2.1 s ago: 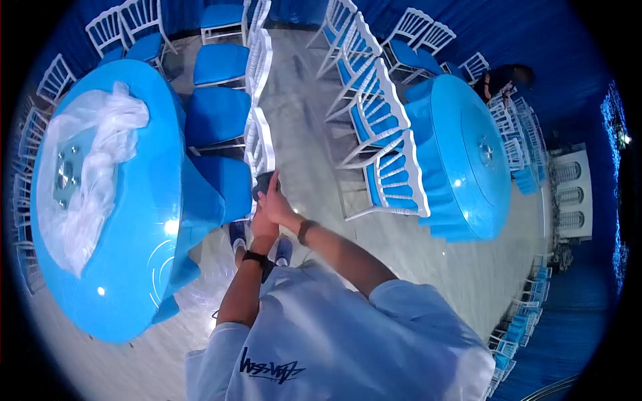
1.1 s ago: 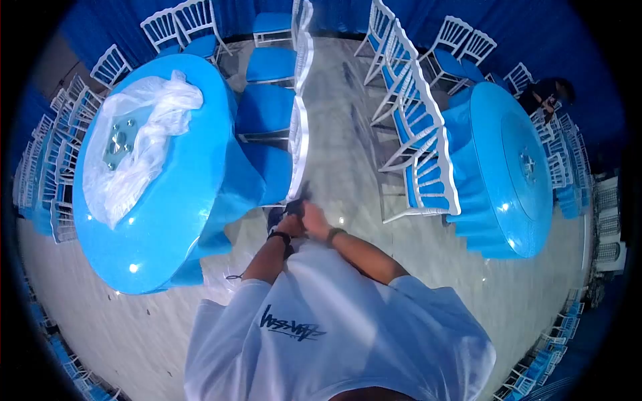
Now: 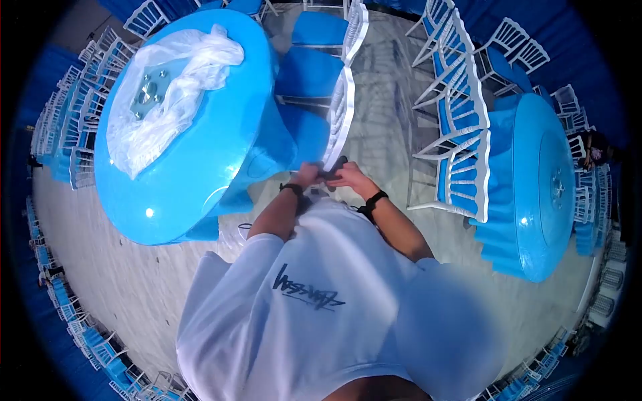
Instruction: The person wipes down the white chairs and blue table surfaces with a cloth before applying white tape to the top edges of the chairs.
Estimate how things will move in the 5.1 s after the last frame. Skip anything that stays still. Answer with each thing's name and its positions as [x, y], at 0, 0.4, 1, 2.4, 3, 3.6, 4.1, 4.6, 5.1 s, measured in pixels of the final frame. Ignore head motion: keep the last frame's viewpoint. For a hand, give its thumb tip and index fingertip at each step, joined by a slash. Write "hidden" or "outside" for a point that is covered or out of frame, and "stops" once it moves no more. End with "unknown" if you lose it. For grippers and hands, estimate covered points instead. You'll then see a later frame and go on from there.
blue and dark grey cleaning cloth: [331, 168] [329, 162] [345, 124] [329, 128] [292, 111] [314, 127] [356, 140] [337, 133] [346, 120]
left hand: [322, 170]/[325, 168] [315, 157]/[322, 158] [343, 140]/[345, 129] [329, 137]/[333, 130] [284, 104]/[279, 101] [281, 109]/[275, 108] [282, 129]/[292, 121] [320, 109]/[318, 106] [340, 135]/[341, 128]
right hand: [335, 174]/[333, 170] [341, 153]/[340, 158] [327, 145]/[335, 135] [336, 130]/[351, 120] [300, 129]/[308, 108] [367, 159]/[365, 135] [438, 188]/[453, 177] [349, 124]/[372, 107] [329, 157]/[347, 137]

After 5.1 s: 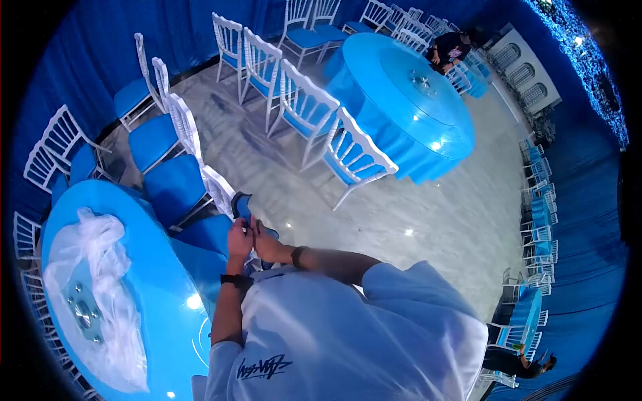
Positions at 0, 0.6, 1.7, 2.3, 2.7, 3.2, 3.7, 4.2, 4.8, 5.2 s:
blue and dark grey cleaning cloth: [243, 211] [253, 235] [232, 201] [221, 192] [217, 189] [219, 187] [217, 194] [214, 197] [250, 235] [237, 220]
left hand: [251, 227]/[245, 221] [252, 207]/[235, 208] [250, 211]/[249, 198] [236, 188]/[232, 174] [237, 210]/[217, 200] [247, 199]/[226, 195] [242, 209]/[226, 205] [242, 241]/[240, 235] [181, 269]/[167, 259] [181, 266]/[169, 257]
right hand: [257, 247]/[254, 221] [259, 249]/[256, 231] [244, 235]/[239, 222] [236, 212]/[230, 198] [209, 183]/[214, 169] [201, 180]/[202, 174] [209, 183]/[203, 182] [233, 204]/[215, 196] [260, 270]/[251, 249] [245, 231]/[235, 202]

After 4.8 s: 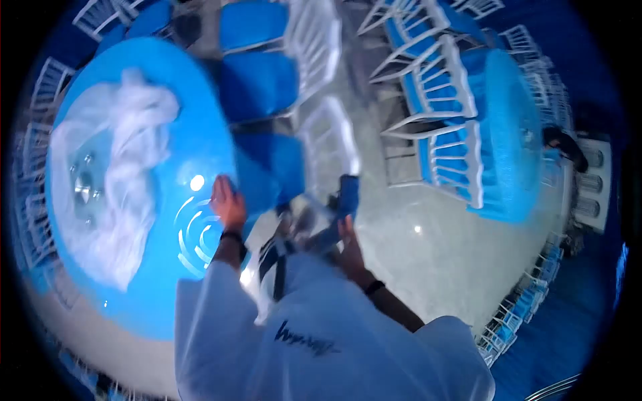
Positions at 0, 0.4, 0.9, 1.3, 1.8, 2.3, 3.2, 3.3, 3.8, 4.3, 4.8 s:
blue and dark grey cleaning cloth: [345, 204] [349, 188] [341, 150] [329, 111] [348, 137] [355, 195] [339, 182] [339, 176] [333, 137] [337, 144] [338, 137]
right hand: [336, 244]/[341, 220] [349, 202]/[360, 169] [344, 150]/[359, 120] [331, 119]/[341, 109] [349, 164]/[352, 130] [347, 225]/[356, 200] [344, 166]/[361, 139] [343, 153]/[357, 126] [326, 111]/[340, 100] [329, 124]/[314, 97] [347, 167]/[350, 136]

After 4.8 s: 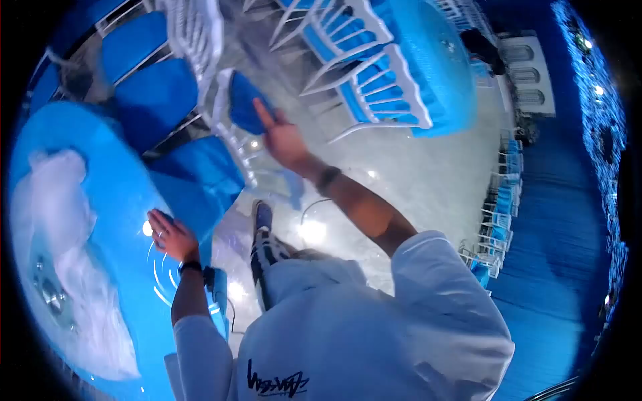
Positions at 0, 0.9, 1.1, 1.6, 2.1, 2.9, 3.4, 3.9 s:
blue and dark grey cleaning cloth: [248, 108] [283, 186] [283, 183] [277, 166] [263, 130] [254, 110] [241, 121] [211, 140]
right hand: [271, 137]/[261, 101] [292, 216]/[298, 187] [290, 208]/[297, 177] [281, 166]/[288, 123] [237, 95]/[244, 75] [215, 69]/[239, 68] [240, 103]/[224, 77] [224, 161]/[216, 148]

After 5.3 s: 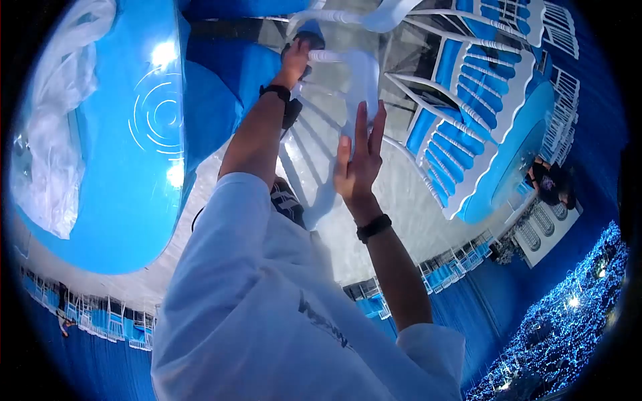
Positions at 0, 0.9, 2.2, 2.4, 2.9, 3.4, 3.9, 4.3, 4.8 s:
blue and dark grey cleaning cloth: [304, 48] [340, 47] [326, 90] [341, 92] [361, 107] [351, 105] [328, 97] [325, 94] [317, 89]
left hand: [305, 40]/[304, 38] [318, 55]/[323, 47] [305, 103]/[320, 88] [330, 111]/[341, 69] [372, 120]/[382, 100] [348, 111]/[374, 91] [339, 93]/[347, 86] [327, 112]/[335, 84] [312, 99]/[311, 89]
right hand: [347, 135]/[366, 104] [346, 141]/[370, 107] [352, 146]/[378, 117] [357, 149]/[386, 121] [370, 148]/[396, 120] [374, 144]/[393, 115] [356, 140]/[375, 108] [341, 139]/[371, 107] [336, 154]/[373, 128]

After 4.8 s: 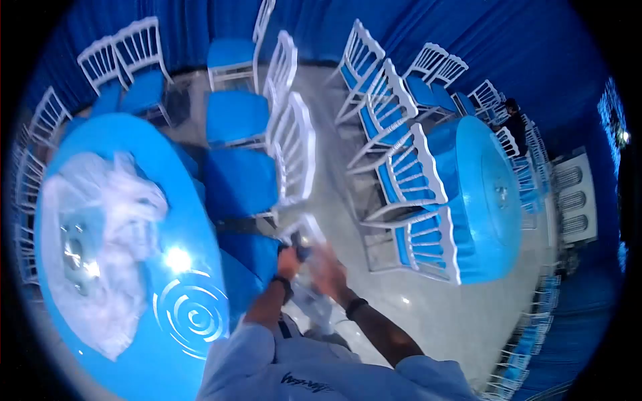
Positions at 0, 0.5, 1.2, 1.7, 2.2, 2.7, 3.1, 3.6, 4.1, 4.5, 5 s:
blue and dark grey cleaning cloth: [300, 248] [264, 363] [452, 273] [445, 238] [426, 170] [386, 106] [352, 61] [290, 60] [290, 58] [289, 43] [288, 43]
left hand: [299, 255]/[296, 249] [263, 356]/[262, 351] [462, 296]/[466, 285] [433, 237]/[429, 235] [407, 179]/[406, 171] [367, 97]/[361, 96] [326, 65]/[322, 64] [297, 81]/[287, 79] [296, 65]/[289, 64] [292, 47]/[288, 46] [288, 38]/[285, 38]
right hand: [310, 265]/[317, 242] [419, 238]/[427, 216] [445, 295]/[442, 280] [461, 236]/[460, 226] [443, 192]/[443, 182] [400, 106]/[398, 100] [362, 42]/[357, 40] [298, 61]/[290, 61] [296, 51]/[292, 51] [289, 36]/[286, 37] [287, 29]/[282, 32]

